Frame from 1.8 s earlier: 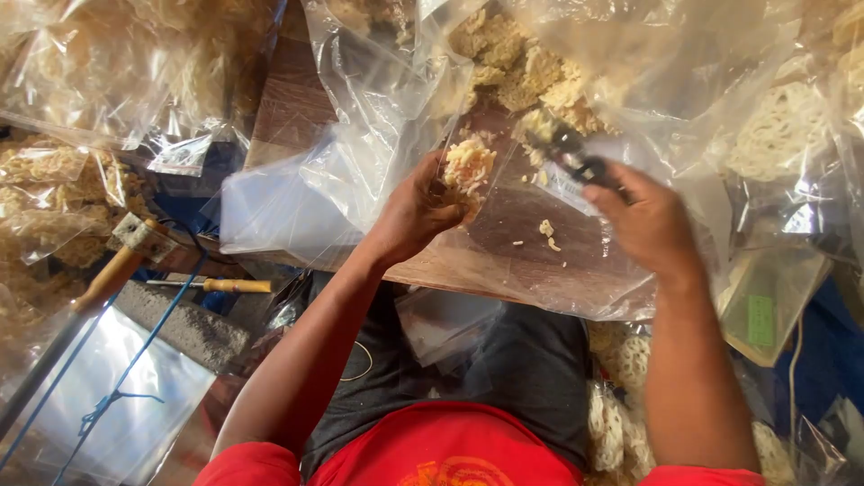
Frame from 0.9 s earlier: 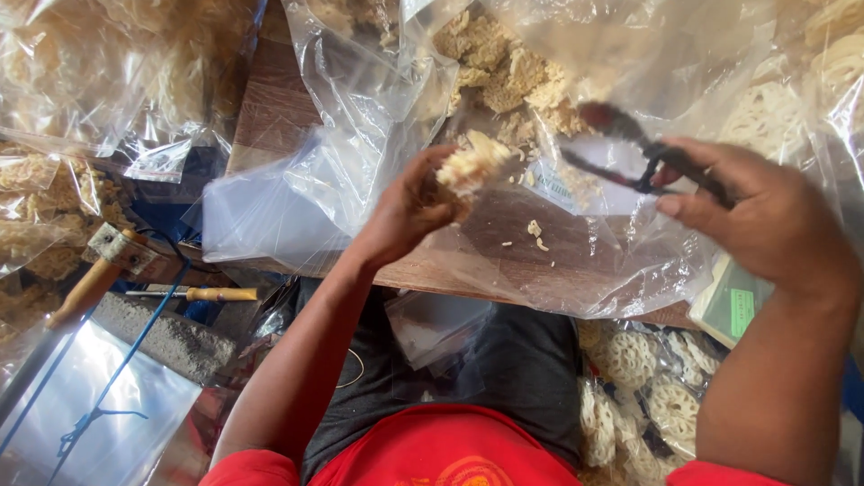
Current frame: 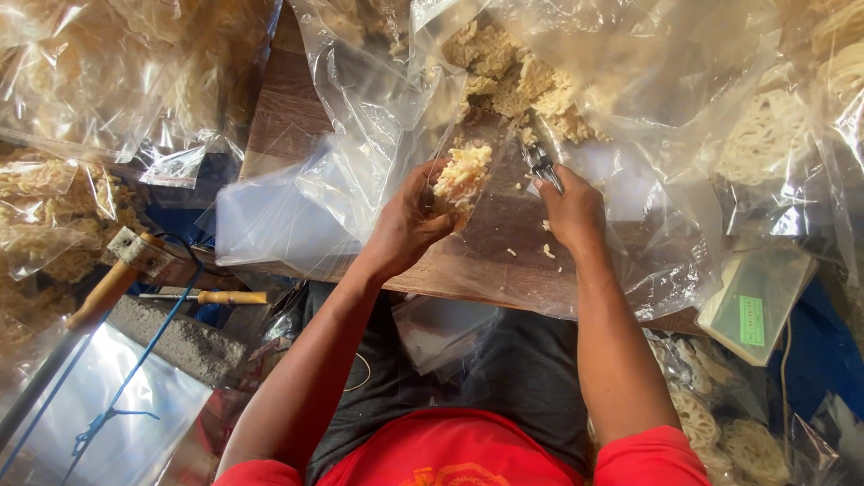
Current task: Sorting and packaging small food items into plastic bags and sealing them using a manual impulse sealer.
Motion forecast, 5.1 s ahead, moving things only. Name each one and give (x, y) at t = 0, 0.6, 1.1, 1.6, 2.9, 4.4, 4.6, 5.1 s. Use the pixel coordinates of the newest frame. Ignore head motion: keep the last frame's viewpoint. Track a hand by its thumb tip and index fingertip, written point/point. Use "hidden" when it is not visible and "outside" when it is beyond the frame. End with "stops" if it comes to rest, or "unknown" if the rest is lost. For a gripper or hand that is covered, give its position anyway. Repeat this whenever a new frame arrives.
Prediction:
black and red metal tongs: (540, 162) (617, 131) (613, 158) (501, 203) (609, 164) (609, 164) (559, 215) (543, 212)
small clear plastic bag of rice crackers: (462, 178) (482, 187) (493, 201) (395, 161) (460, 164) (483, 172) (480, 186) (396, 292)
left hand: (459, 218)/(450, 158) (467, 226)/(471, 174) (482, 238)/(493, 185) (417, 202)/(391, 135) (457, 208)/(455, 143) (475, 220)/(475, 156) (478, 240)/(467, 166) (383, 243)/(382, 228)
right hand: (537, 186)/(548, 178) (643, 168)/(625, 151) (645, 201)/(619, 165) (494, 228)/(515, 194) (620, 212)/(630, 169) (618, 217)/(633, 172) (546, 249)/(593, 204) (394, 231)/(398, 227)

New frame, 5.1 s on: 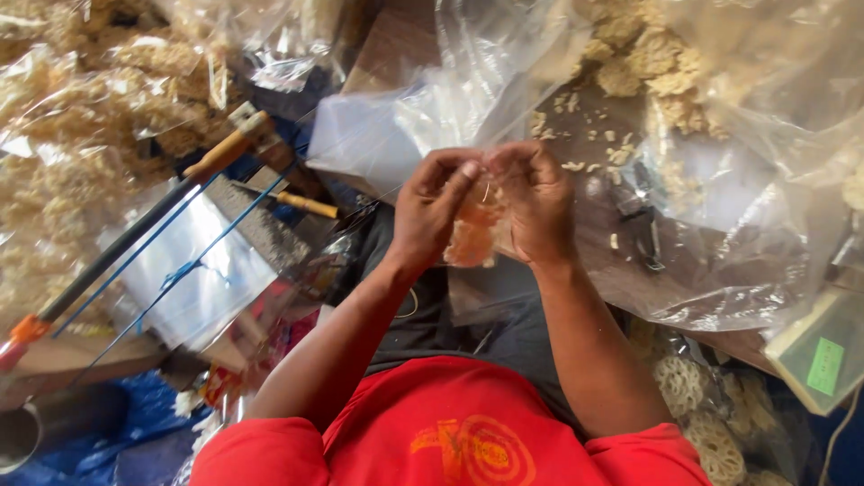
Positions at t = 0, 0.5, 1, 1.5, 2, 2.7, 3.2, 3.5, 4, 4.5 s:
small clear plastic bag of rice crackers: (475, 223) (361, 233) (247, 274) (160, 296) (130, 292) (122, 283) (146, 286) (235, 327) hidden hidden
left hand: (477, 170)/(479, 156) (311, 191)/(317, 192) (194, 270)/(181, 266) (131, 304)/(126, 297) (37, 299)/(19, 307) (32, 286)/(18, 299) (55, 293)/(29, 288) (220, 296)/(227, 281) outside/(24, 294) (331, 229)/(320, 216)
right hand: (493, 159)/(497, 158) (395, 165)/(393, 175) (264, 217)/(283, 208) (178, 259)/(167, 255) (103, 227)/(134, 212) (96, 217)/(131, 205) (115, 220)/(147, 204) (203, 299)/(209, 272) (500, 230)/(506, 216) (598, 273)/(602, 264)

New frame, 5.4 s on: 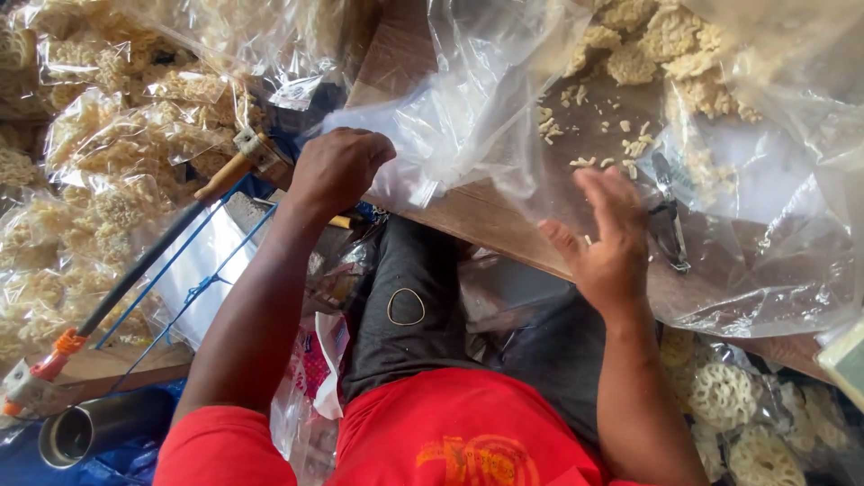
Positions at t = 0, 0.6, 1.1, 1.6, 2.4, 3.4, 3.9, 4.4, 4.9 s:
black and red metal tongs: (667, 213) (667, 213) (667, 213) (665, 218) (728, 98) (805, 216) (777, 228) (785, 194) (574, 282)
small clear plastic bag: hidden (364, 156) (472, 309) (486, 324) (503, 199) (600, 182) (607, 201) (594, 215) (480, 335)
round puffed rice cracker: hidden hidden hidden hidden hidden (709, 158) (674, 188) (641, 186) (511, 320)
left hand: (383, 153)/(385, 158) (371, 164)/(373, 166) (419, 269)/(457, 252) (480, 276)/(485, 277) (501, 140)/(514, 153) (615, 170)/(601, 156) (632, 172)/(622, 181) (612, 193)/(629, 170) (522, 268)/(524, 297)
right hand: (538, 223)/(575, 175) (513, 278)/(527, 248) (485, 272)/(492, 264) (649, 233)/(697, 208) (745, 123)/(762, 94) outside/(858, 224) (855, 258)/(833, 228) (852, 232)/(835, 194) (601, 300)/(589, 267)

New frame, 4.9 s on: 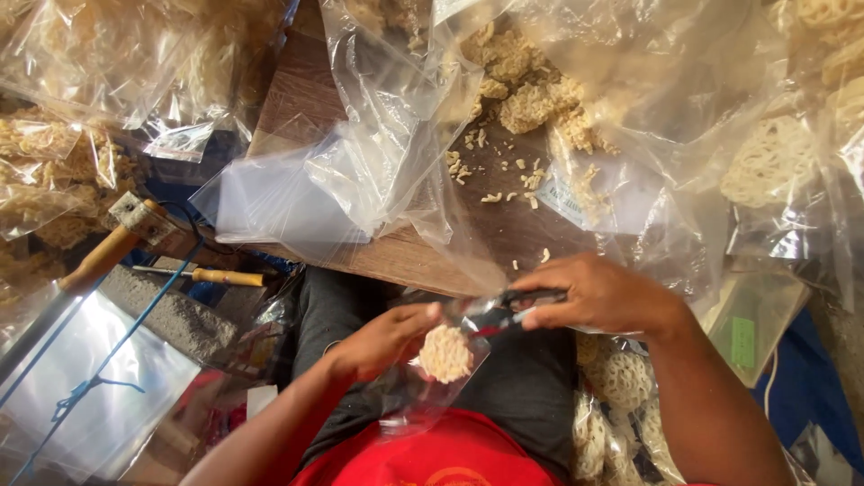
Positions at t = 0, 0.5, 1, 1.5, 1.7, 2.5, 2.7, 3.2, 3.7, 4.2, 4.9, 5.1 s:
black and red metal tongs: (499, 309) (569, 144) (577, 160) (580, 164) (582, 164) (579, 201) (579, 201) (562, 196) (530, 176) (557, 177) (641, 216) (632, 229)
small clear plastic bag: (421, 378) (440, 362) (485, 342) (512, 352) (540, 381) (536, 377) (494, 368) (454, 348) (451, 250) (446, 229) (502, 223) (505, 232)
round puffed rice cracker: (447, 354) (470, 341) (487, 331) (501, 324) (500, 323) (509, 138) (509, 138) (509, 138) (509, 138) (528, 142) (583, 187) (572, 209)
left hand: (452, 304)/(457, 331) (425, 324)/(422, 320) (464, 333)/(449, 304) (499, 336)/(508, 323) (530, 340)/(502, 308) (546, 397)/(529, 323) (515, 349)/(512, 342) (436, 308)/(454, 317) (452, 201)/(444, 204) (448, 165)/(449, 181) (518, 204)/(516, 173) (522, 211)/(522, 181)
right hand: (525, 326)/(510, 295) (570, 165)/(589, 138) (570, 179)/(595, 151) (571, 184)/(596, 156) (570, 183)/(596, 158) (556, 375)/(559, 363) (507, 357)/(516, 325) (540, 218)/(569, 202) (525, 198)/(540, 154) (550, 201)/(566, 172) (669, 249)/(648, 211) (666, 258)/(640, 224)

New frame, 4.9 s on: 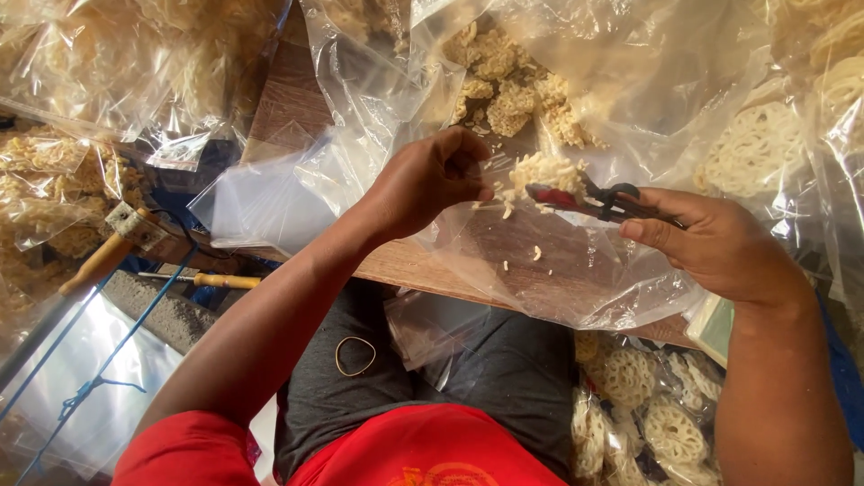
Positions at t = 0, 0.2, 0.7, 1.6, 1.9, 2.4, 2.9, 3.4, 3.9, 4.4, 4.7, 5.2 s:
black and red metal tongs: (603, 203) (596, 215) (558, 207) (553, 195) (546, 196) (543, 173) (550, 169) (558, 175) (550, 199) (538, 205) (585, 137) (532, 122)
small clear plastic bag: (475, 216) (477, 224) (471, 237) (466, 233) (464, 231) (467, 225) (468, 212) (471, 211) (475, 212) (469, 230) (422, 197) (432, 163)
round puffed rice cracker: (545, 177) (537, 199) (508, 202) (502, 178) (495, 181) (486, 168) (478, 171) (485, 174) (485, 196) (472, 222) (416, 189) (424, 154)
left hand: (487, 196)/(485, 166) (490, 203)/(490, 174) (481, 202)/(491, 197) (462, 206)/(474, 156) (467, 199)/(473, 157) (465, 178)/(474, 169) (460, 169)/(460, 148) (462, 181)/(468, 166) (483, 212)/(488, 163) (452, 259)/(482, 216) (421, 229)/(434, 188) (445, 199)/(440, 132)
right hand: (635, 234)/(617, 199) (633, 243)/(610, 212) (602, 231)/(577, 207) (602, 221)/(583, 194) (597, 225)/(593, 180) (598, 191)/(586, 166) (612, 189)/(593, 166) (602, 199)/(586, 173) (599, 214)/(580, 200) (573, 226)/(554, 214) (597, 175)/(607, 119) (541, 147)/(551, 119)

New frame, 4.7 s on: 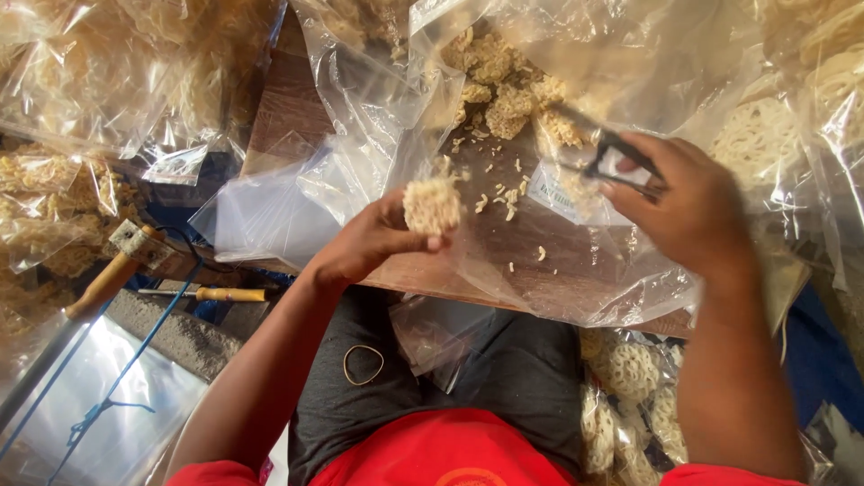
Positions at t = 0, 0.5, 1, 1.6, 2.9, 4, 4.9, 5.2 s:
black and red metal tongs: (602, 151) (543, 133) (553, 134) (670, 189) (746, 247) (614, 261) (554, 156) (551, 125)
small clear plastic bag: (435, 212) (445, 178) (449, 181) (490, 202) (616, 264) (453, 374) (441, 174) (443, 176)
round puffed rice cracker: (432, 207) (444, 174) (447, 178) (490, 199) (606, 265) hidden hidden hidden
round puffed rice cracker: (510, 112) (510, 112) (514, 89) (667, 180) outside (467, 382) (461, 169) (464, 166)
left hand: (437, 246)/(447, 203) (461, 215)/(454, 148) (467, 210)/(457, 156) (480, 232)/(486, 168) (625, 295)/(619, 229) (451, 426)/(475, 371) (446, 220)/(433, 144) (457, 220)/(431, 142)
right hand: (613, 187)/(621, 131) (550, 156)/(560, 128) (566, 157)/(576, 130) (718, 233)/(700, 186) (803, 273)/(771, 232) (618, 303)/(613, 256) (558, 177)/(570, 143) (552, 152)/(567, 118)

